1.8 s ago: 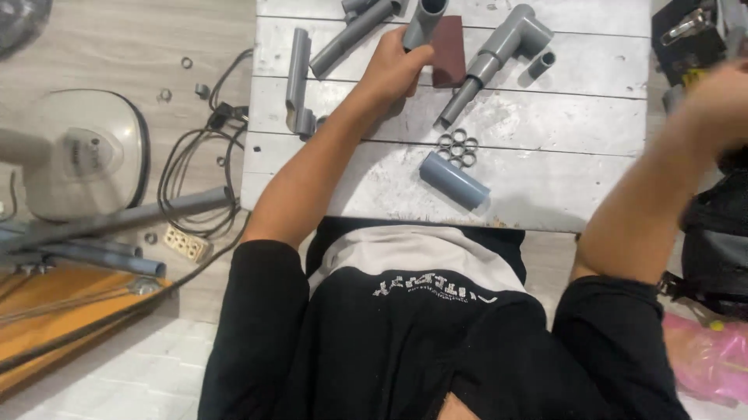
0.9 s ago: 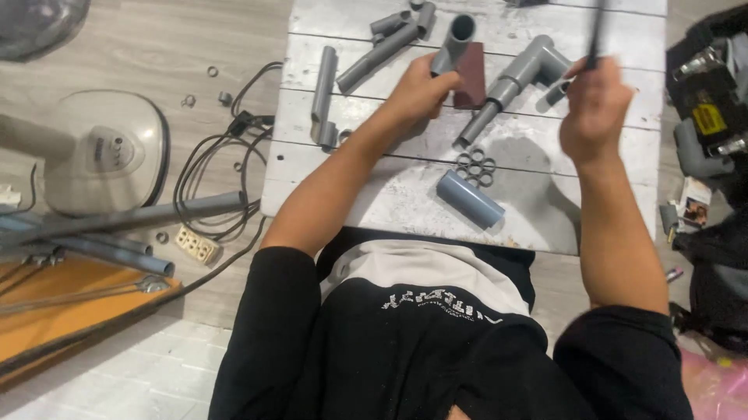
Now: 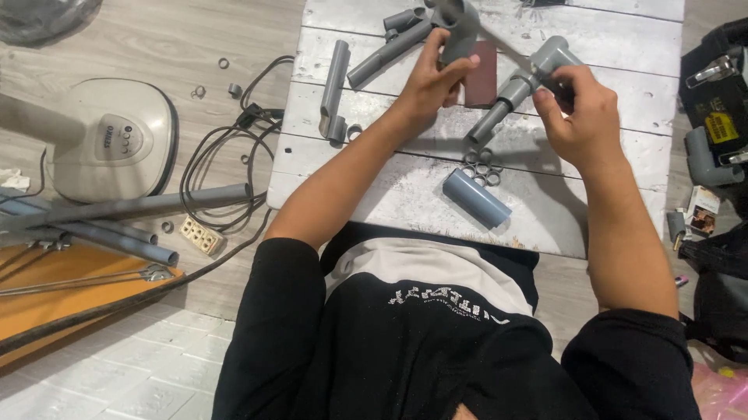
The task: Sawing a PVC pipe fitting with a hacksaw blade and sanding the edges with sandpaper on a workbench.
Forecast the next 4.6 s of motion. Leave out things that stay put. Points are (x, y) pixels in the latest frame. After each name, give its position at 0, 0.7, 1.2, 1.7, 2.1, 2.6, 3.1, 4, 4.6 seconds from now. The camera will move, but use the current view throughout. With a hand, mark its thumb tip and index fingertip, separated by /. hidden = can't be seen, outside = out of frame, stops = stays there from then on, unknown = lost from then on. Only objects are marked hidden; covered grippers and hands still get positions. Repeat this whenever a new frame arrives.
gray PVC elbow fitting with pipe: (460, 33) (458, 37) (460, 34) (479, 42) (476, 46) (477, 52) stops
hacksaw blade with black handle: (505, 49) (490, 48) (472, 50) (498, 51) (495, 45) (484, 43) (484, 44) (486, 51) (487, 53)
left hand: (476, 61)/(468, 47) (478, 62)/(472, 43) (481, 63)/(449, 28) (479, 67)/(462, 50) (483, 69)/(463, 47) (490, 73)/(471, 52) stops
right hand: (541, 92)/(553, 80) (538, 90)/(543, 78) (534, 95)/(539, 78) (540, 94)/(546, 80) (535, 95)/(541, 86) (533, 98)/(536, 81) (526, 108)/(534, 79) stops

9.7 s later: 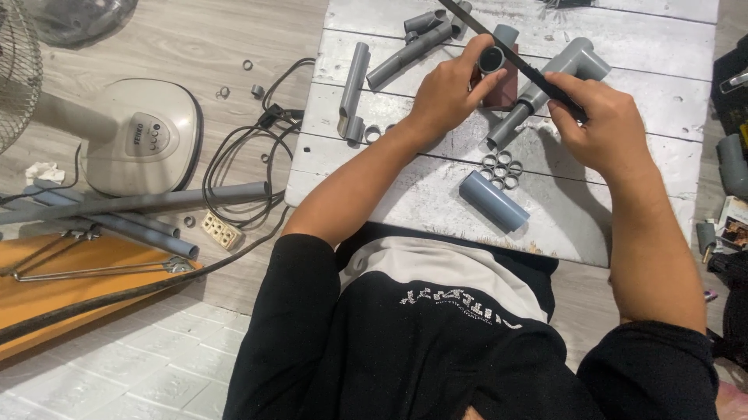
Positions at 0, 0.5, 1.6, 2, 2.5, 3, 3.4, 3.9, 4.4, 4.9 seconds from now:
gray PVC elbow fitting with pipe: (496, 54) (506, 54) (489, 46) (517, 60) (467, 23) (481, 31) (521, 67) (510, 53) stops
left hand: (503, 75)/(492, 50) (503, 80)/(504, 50) (495, 61)/(486, 47) (514, 89)/(511, 56) (479, 41)/(468, 25) (488, 53)/(478, 23) (517, 91)/(516, 62) (510, 77)/(499, 42) (511, 80)/(498, 47) (510, 80)/(496, 50)

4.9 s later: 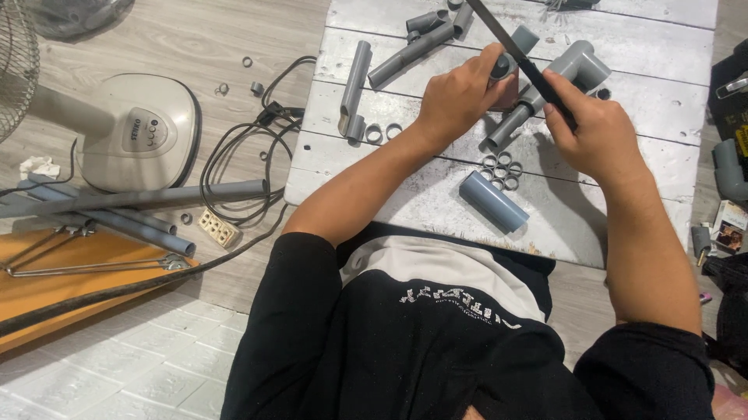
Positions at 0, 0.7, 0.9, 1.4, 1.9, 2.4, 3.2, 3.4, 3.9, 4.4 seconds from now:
gray PVC elbow fitting with pipe: (510, 57) (461, 23) (470, 26) (522, 53) (462, 26) (503, 44) (461, 30) (459, 27) (522, 63) (457, 26)
left hand: (510, 81)/(497, 51) (473, 34)/(460, 18) (480, 43)/(472, 16) (517, 85)/(514, 60) (468, 29)/(456, 27) (501, 68)/(497, 56) (468, 32)/(456, 31) (464, 29)/(454, 29) (516, 91)/(513, 69) (463, 27)/(452, 28)

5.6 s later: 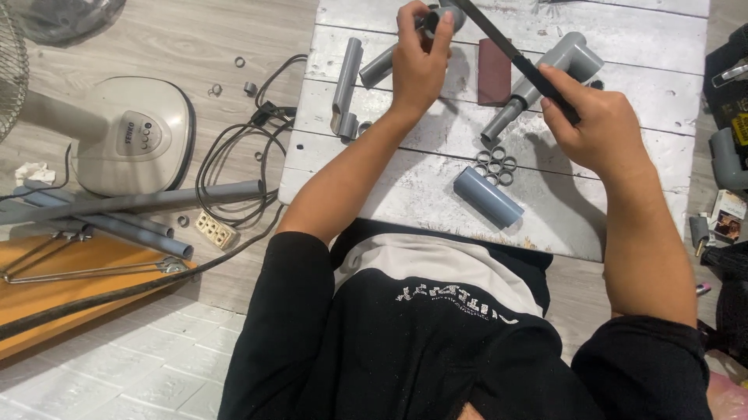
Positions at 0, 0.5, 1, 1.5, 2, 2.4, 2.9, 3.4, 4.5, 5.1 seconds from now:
gray PVC elbow fitting with pipe: (444, 18) (511, 61) (495, 32) (446, 18) (514, 55) (513, 55) (450, 21) (520, 55) (524, 67) (441, 22)
left hand: (450, 21)/(438, 19) (507, 86)/(506, 68) (488, 58)/(486, 37) (449, 20)/(437, 26) (508, 86)/(511, 65) (505, 75)/(505, 55) (451, 20)/(444, 23) (509, 84)/(508, 62) (509, 86)/(515, 65) (437, 14)/(437, 20)

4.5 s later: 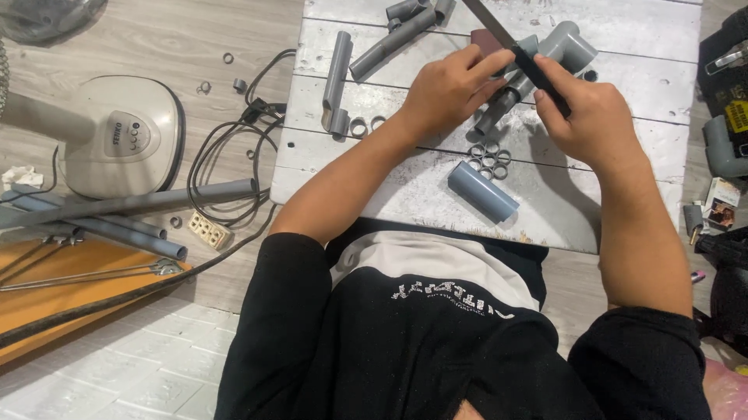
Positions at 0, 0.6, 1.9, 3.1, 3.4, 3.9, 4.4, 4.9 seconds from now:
gray PVC elbow fitting with pipe: (517, 58) (431, 13) (460, 28) (458, 27) (512, 40) (498, 30) (458, 22) (518, 75)
left hand: (502, 79)/(507, 56) (427, 5)/(428, 12) (463, 31)/(462, 21) (461, 29)/(454, 25) (494, 68)/(496, 53) (495, 59)/(483, 41) (455, 23)/(455, 19) (514, 84)/(512, 67)

